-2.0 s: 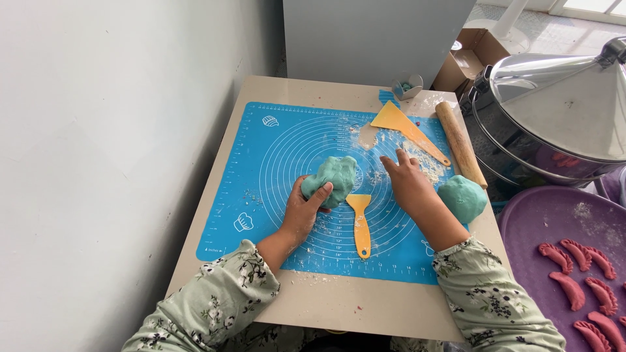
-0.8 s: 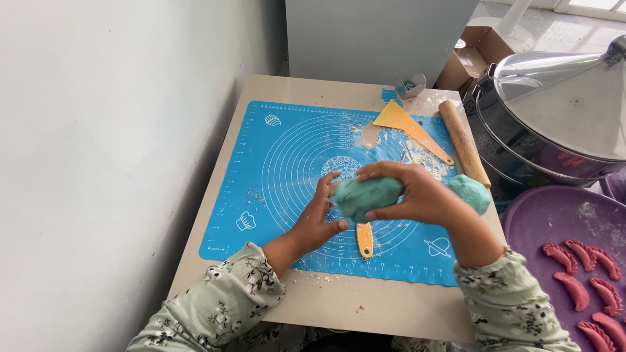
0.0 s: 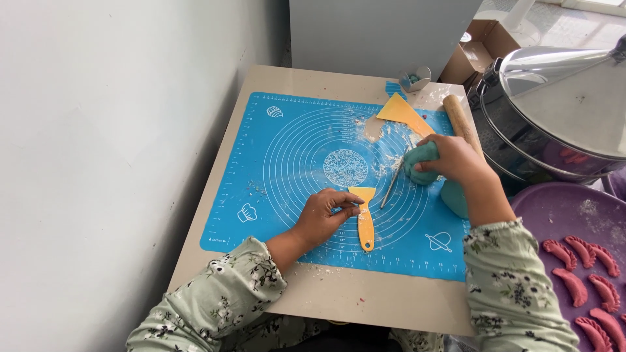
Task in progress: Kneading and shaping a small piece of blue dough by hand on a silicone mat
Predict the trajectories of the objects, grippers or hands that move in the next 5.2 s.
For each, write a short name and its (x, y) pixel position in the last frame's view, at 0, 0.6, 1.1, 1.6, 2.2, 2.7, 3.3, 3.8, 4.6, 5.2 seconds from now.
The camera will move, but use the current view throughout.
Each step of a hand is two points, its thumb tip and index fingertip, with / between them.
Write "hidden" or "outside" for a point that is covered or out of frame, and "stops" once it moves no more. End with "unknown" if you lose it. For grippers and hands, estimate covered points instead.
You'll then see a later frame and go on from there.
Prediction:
teal dough lump: (422, 163) (426, 154) (406, 153) (332, 191) (323, 177) (349, 196) (357, 198) (358, 194) (356, 199) (364, 211)
small yellow scraper: (365, 216) (365, 216) (365, 216) (365, 216) (376, 219) (384, 213) stops
thin metal stick: (394, 179) (394, 179) (394, 179) (394, 179) (398, 155) (407, 176) stops
left hand: (359, 209)/(363, 203) (356, 208)/(362, 202) (350, 194)/(360, 191) (321, 169)/(346, 171) (317, 161)/(314, 155) (359, 201)/(349, 171) (364, 217)/(356, 175) (372, 220)/(354, 180) (366, 202)/(353, 199) (368, 223)/(360, 187)
right hand: (412, 167)/(417, 144) (418, 154)/(426, 142) (407, 168)/(408, 139) (346, 208)/(328, 212) (372, 199)/(364, 156) (348, 204)/(351, 153) (353, 197)/(348, 176) (354, 186)/(360, 184) (383, 159)/(379, 142) (376, 171)/(355, 184)

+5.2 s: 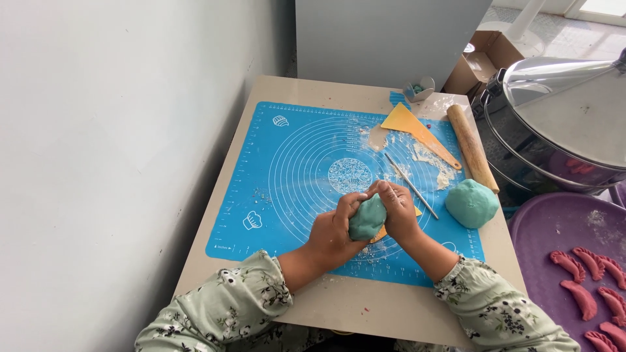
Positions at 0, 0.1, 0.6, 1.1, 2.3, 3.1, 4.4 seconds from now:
teal dough lump: (368, 218) (369, 220) (378, 195) (348, 224) (363, 235) (341, 195) (330, 192)
left hand: (372, 230)/(364, 194) (373, 233)/(368, 197) (369, 215)/(340, 175) (322, 195)/(341, 213) (337, 213)/(349, 194) (357, 201)/(344, 182) (349, 195)/(337, 180)
right hand: (380, 179)/(359, 191) (380, 178)/(364, 196) (408, 164)/(388, 188) (374, 209)/(357, 213) (367, 212)/(361, 224) (343, 214)/(353, 184) (338, 220)/(347, 184)

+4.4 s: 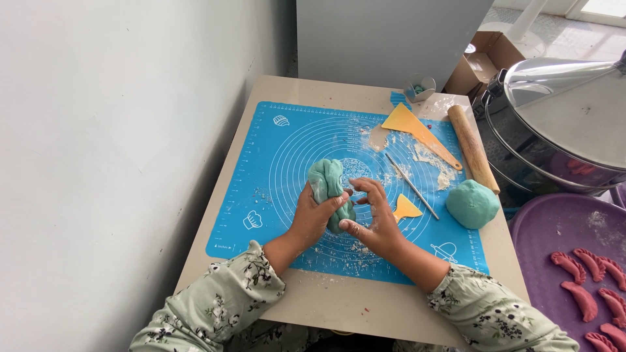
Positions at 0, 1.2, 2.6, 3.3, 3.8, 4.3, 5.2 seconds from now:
teal dough lump: (331, 193) (334, 191) (339, 184) (332, 184) stops
left hand: (350, 196)/(337, 181) (352, 200)/(346, 185) (357, 212)/(346, 179) (347, 195)/(337, 176) (354, 205)/(341, 176) (347, 195)/(332, 177) (347, 196)/(331, 173)
right hand: (338, 221)/(347, 185) (348, 215)/(352, 181) (350, 217)/(352, 213) (345, 215)/(348, 201) (344, 214)/(345, 206) (347, 211)/(348, 202) (347, 212)/(359, 176)

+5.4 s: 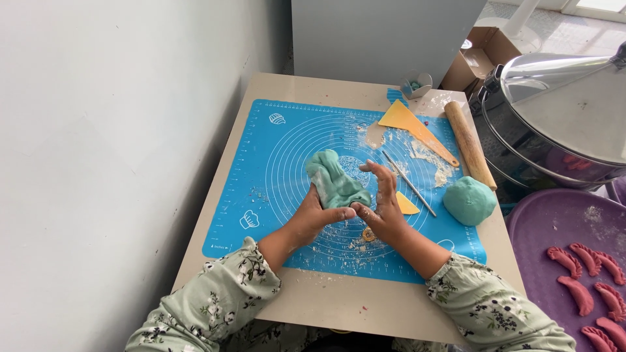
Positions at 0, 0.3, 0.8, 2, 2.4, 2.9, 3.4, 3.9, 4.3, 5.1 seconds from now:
teal dough lump: (336, 182) (341, 188) (349, 197) (345, 209) (350, 209) (336, 201) (331, 208) (350, 199) (328, 190) (389, 209)
left hand: (354, 208)/(336, 176) (353, 208)/(345, 183) (359, 227)/(354, 188) (347, 241)/(344, 188) (313, 211)/(344, 180) (358, 219)/(341, 180) (345, 216)/(334, 197) (370, 236)/(335, 179) (350, 213)/(345, 196) (362, 232)/(382, 225)
right hand: (350, 205)/(366, 165) (358, 202)/(367, 163) (365, 220)/(368, 162) (352, 231)/(332, 206) (333, 243)/(340, 211) (333, 231)/(348, 184) (327, 257)/(339, 195) (332, 244)/(325, 206) (345, 230)/(347, 188) (370, 206)/(375, 190)

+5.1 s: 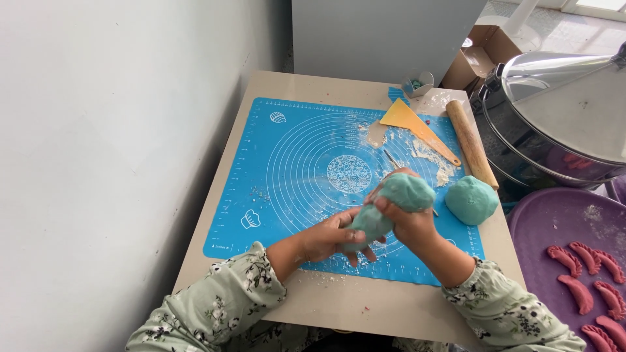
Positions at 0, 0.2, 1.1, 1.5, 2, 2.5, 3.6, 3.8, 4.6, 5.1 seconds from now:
teal dough lump: (389, 208) (376, 214) (365, 256) (368, 264) (362, 261) (408, 225) (351, 206) stops
left hand: (362, 232)/(382, 225) (370, 253)/(379, 234) (384, 273)/(387, 259) (384, 276)/(384, 275) (387, 270)/(395, 240) (378, 248)/(387, 226) (356, 256)/(344, 176) (381, 269)/(352, 184) (361, 219)/(354, 185) (351, 207)/(352, 179)
right hand: (371, 206)/(375, 190) (381, 215)/(379, 172) (380, 232)/(351, 219) (361, 229)/(363, 248) (368, 244)/(342, 238) (420, 199)/(407, 220) (358, 249)/(390, 166) (351, 244)/(375, 163) (350, 213)/(345, 175) (349, 203)/(353, 175)

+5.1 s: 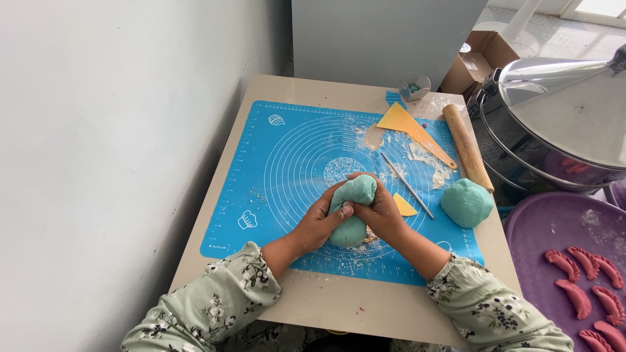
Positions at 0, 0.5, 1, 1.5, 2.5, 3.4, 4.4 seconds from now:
teal dough lump: (351, 209) (343, 201) (356, 208) (354, 212) (332, 220) (345, 196) (359, 207)
left hand: (348, 207)/(349, 180) (339, 195)/(342, 174) (366, 261)/(349, 174) (367, 238)/(353, 199) (337, 194)/(330, 208) (336, 168)/(336, 187) (371, 225)/(376, 191)
right hand: (346, 203)/(350, 176) (350, 259)/(363, 164) (352, 239)/(367, 172) (355, 217)/(359, 195) (327, 246)/(343, 188) (361, 175)/(351, 183) (398, 200)/(408, 149)

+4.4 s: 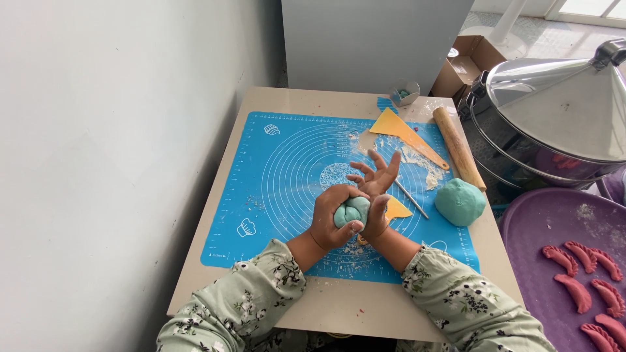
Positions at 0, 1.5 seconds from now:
teal dough lump: (352, 212) (354, 181)
left hand: (364, 229)/(368, 195) (357, 214)/(341, 159)
right hand: (388, 204)/(396, 154) (325, 204)/(331, 177)

